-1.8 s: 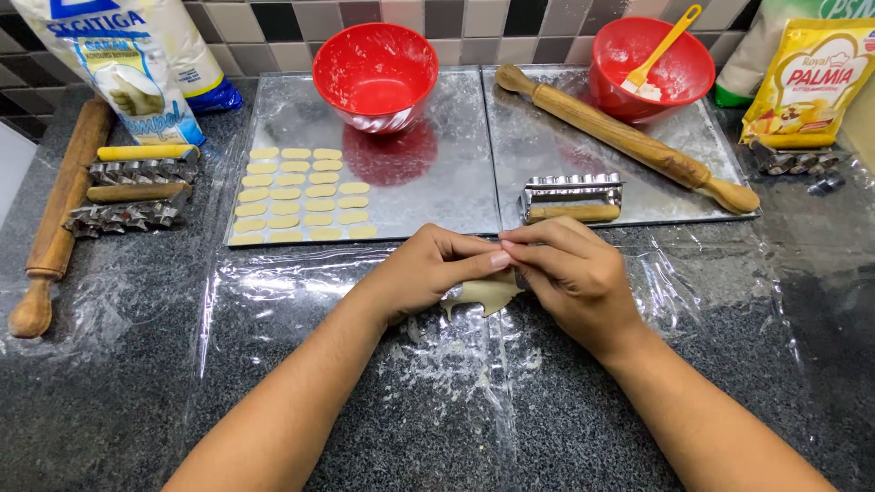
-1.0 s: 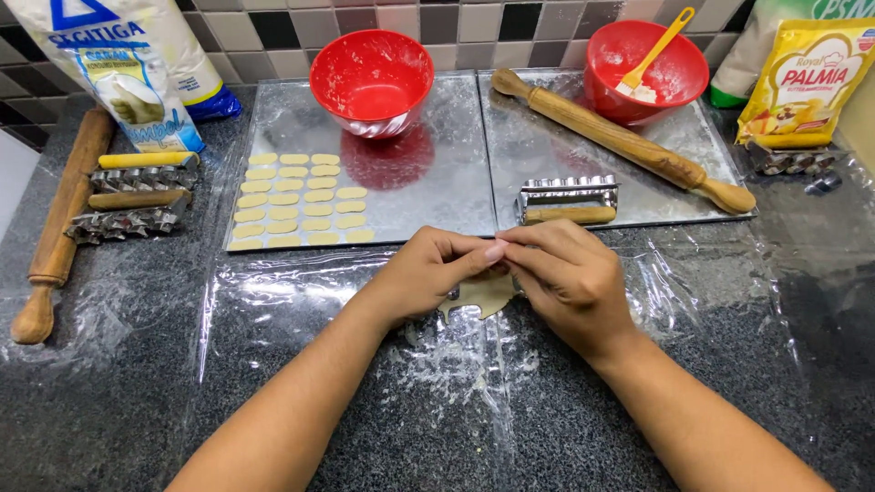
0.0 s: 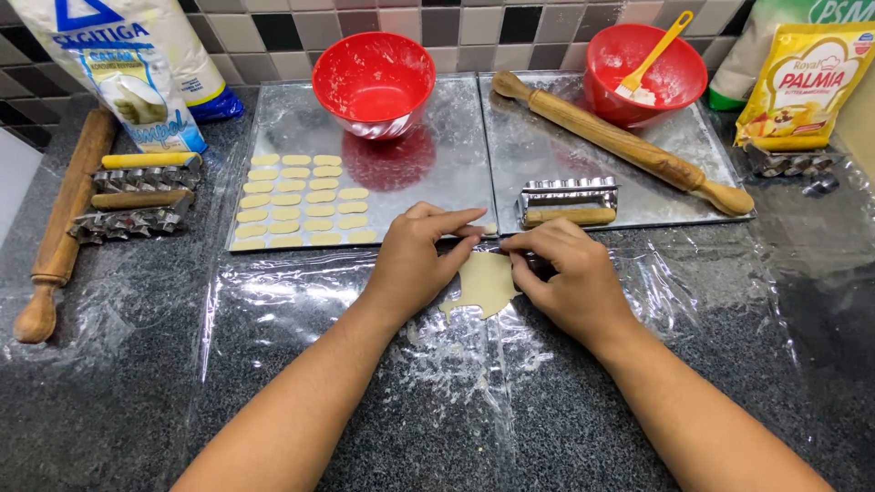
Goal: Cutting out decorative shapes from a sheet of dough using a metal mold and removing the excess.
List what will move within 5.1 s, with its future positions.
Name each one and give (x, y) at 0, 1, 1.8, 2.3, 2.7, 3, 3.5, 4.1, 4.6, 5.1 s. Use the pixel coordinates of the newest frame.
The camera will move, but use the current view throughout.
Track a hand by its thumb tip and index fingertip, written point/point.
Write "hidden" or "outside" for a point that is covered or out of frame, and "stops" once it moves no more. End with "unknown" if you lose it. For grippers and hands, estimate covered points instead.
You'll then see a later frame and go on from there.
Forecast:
metal mold with wooden handle: (567, 204) (567, 204) (563, 209) (548, 244) (541, 272) (539, 273) (539, 275) (538, 272) (537, 272) (560, 202)
left hand: (469, 241)/(481, 211) (498, 270)/(509, 226) (483, 271)/(499, 232) (495, 276)/(505, 211) (498, 287)/(511, 258) (496, 291)/(509, 261) (499, 292)/(511, 263) (494, 295)/(507, 264) (471, 269)/(486, 253) (477, 260)/(493, 245)
right hand: (519, 254)/(508, 248) (516, 265)/(516, 236) (556, 227)/(550, 209) (546, 248)/(537, 231) (530, 272)/(521, 258) (528, 273)/(521, 259) (513, 265)/(519, 257) (512, 267)/(523, 272) (512, 262)/(519, 263) (546, 222)/(544, 207)

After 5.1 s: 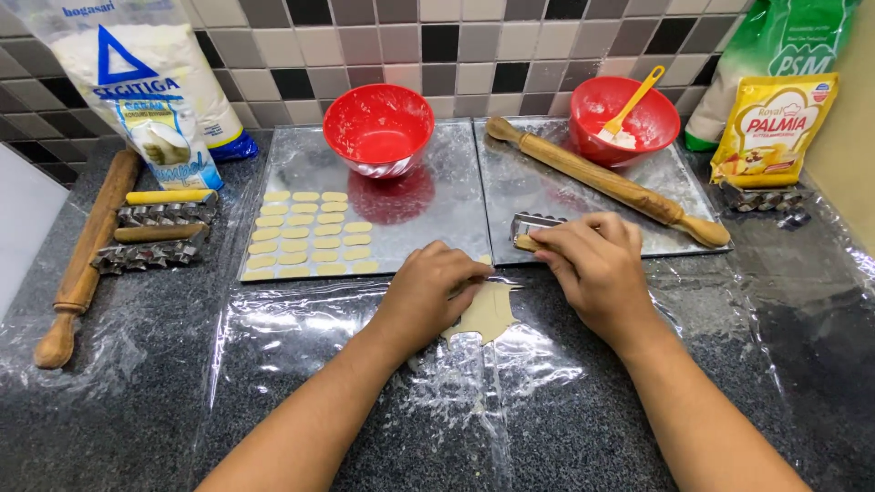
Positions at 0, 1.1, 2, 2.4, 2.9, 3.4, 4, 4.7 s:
left hand: (474, 288)/(489, 273) (491, 286)/(494, 281) (499, 317)/(496, 306) (496, 316)/(494, 310) (498, 306)/(495, 303) (493, 295)/(491, 295) (498, 298)/(495, 296) (498, 294)/(491, 270)
right hand: (538, 252)/(535, 238) (497, 305)/(496, 301) (515, 298)/(509, 286) (514, 288)/(512, 276) (504, 287)/(502, 275) (509, 286)/(509, 270) (507, 290)/(508, 276) (505, 284)/(505, 266)

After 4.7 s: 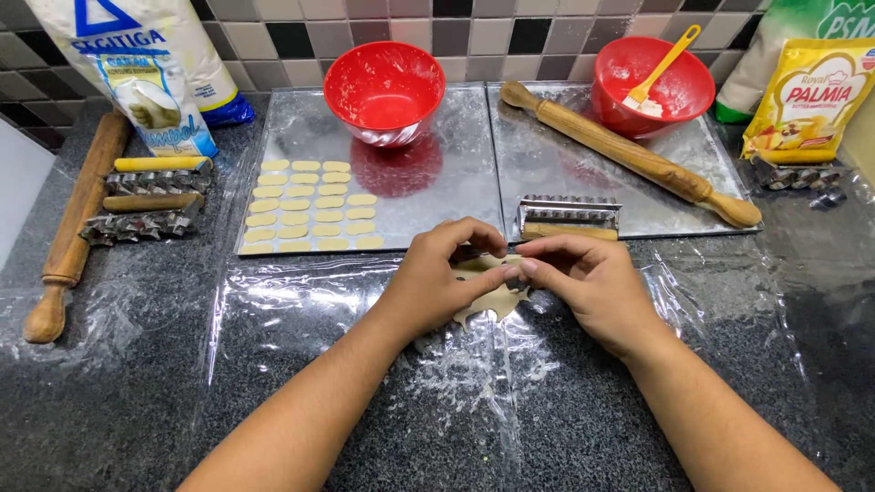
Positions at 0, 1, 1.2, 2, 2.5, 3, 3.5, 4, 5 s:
oval dough cutout: hidden hidden (423, 262) (371, 183) stops
left hand: (512, 275)/(505, 249) (419, 261)/(428, 242) (407, 266)/(412, 243) (355, 183)/(358, 149) (356, 190)/(347, 158) (351, 186)/(340, 157) (340, 186)/(333, 155) (468, 235)/(466, 210) (496, 250)/(498, 241)
right hand: (519, 265)/(519, 246) (505, 276)/(507, 259) (508, 274)/(509, 258) (507, 275)/(507, 261) (509, 275)/(509, 263) (510, 276)/(508, 265) (508, 274)/(507, 264) (524, 254)/(525, 239) (522, 257)/(516, 252)

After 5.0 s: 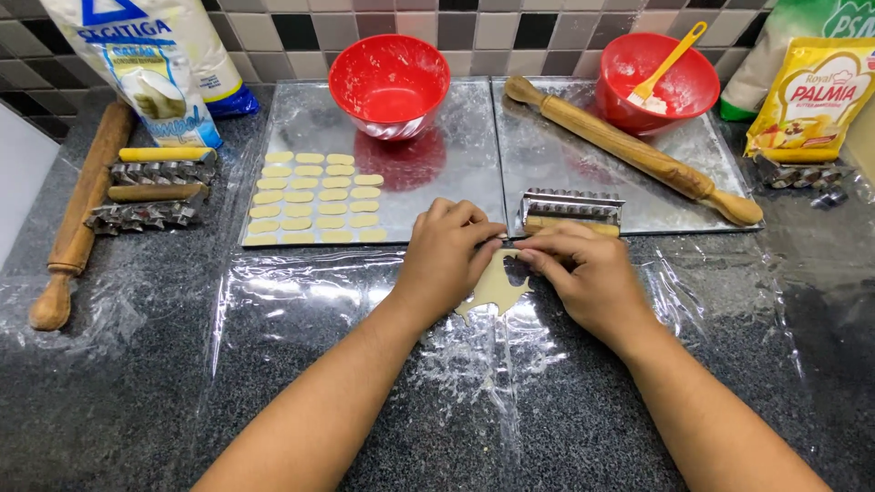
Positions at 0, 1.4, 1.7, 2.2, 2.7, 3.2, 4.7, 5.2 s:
small lump of dough scraps: hidden (498, 228) (510, 245) (505, 244) (502, 247) (509, 256) hidden hidden
left hand: (497, 243)/(500, 234) (486, 228)/(503, 218) (504, 246)/(512, 238) (499, 245)/(507, 236) (504, 249)/(508, 235) (514, 263)/(518, 214) (508, 258)/(505, 212) (503, 247)/(509, 212)

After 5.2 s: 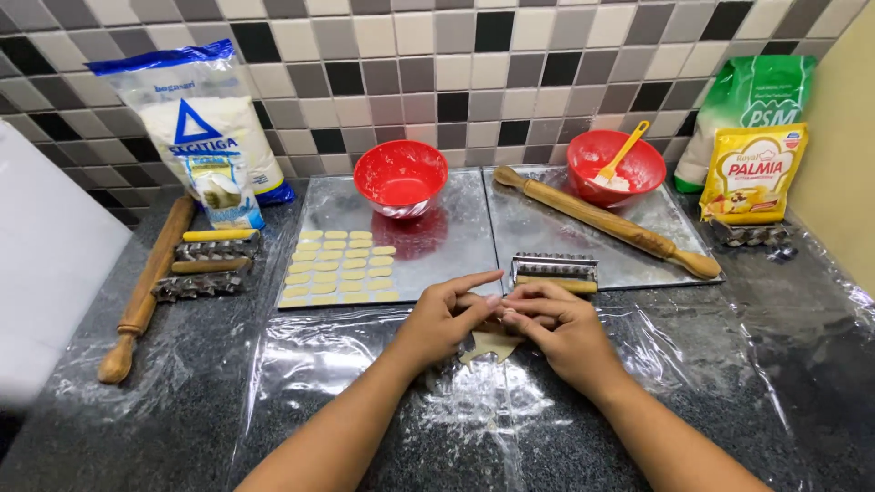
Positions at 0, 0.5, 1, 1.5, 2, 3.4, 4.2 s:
left hand: (498, 303)/(503, 274) (493, 324)/(506, 301) (502, 310)/(506, 299) (486, 302)/(499, 294) (470, 297)/(488, 289) (493, 325)/(502, 280) (486, 326)/(509, 289)
right hand: (507, 315)/(503, 302) (506, 316)/(500, 309) (510, 306)/(504, 302) (520, 311)/(517, 301) (506, 314)/(510, 307) (514, 335)/(510, 336) (551, 290)/(550, 273)

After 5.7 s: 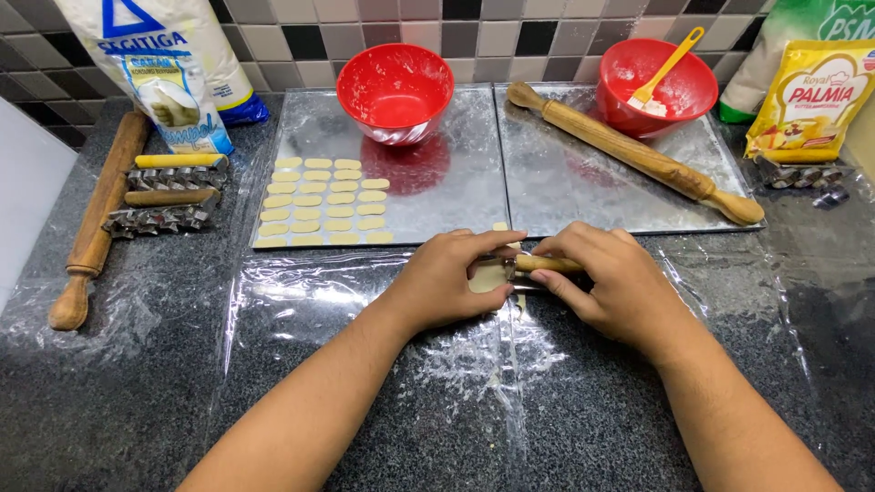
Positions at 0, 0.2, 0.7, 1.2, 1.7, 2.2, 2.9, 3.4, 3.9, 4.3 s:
metal mold with wooden handle: (547, 269) (547, 270) (550, 268) (549, 275) (564, 233) (563, 207) (575, 206) stops
left hand: (504, 288)/(522, 236) (504, 289)/(524, 234) (506, 293)/(529, 225) (492, 265)/(506, 228) (494, 259)/(499, 240) (498, 265)/(514, 237) (497, 267)/(512, 219) (503, 251)/(503, 209) (507, 267)/(505, 236) (510, 284)/(506, 274)
right hand: (536, 276)/(537, 256) (529, 265)/(532, 258) (527, 267)/(533, 268) (527, 271)/(526, 266) (563, 232)/(564, 217) (552, 222)/(548, 214) (513, 263)/(518, 213) (514, 274)/(512, 220) (529, 273)/(519, 239) (532, 269)/(528, 256)

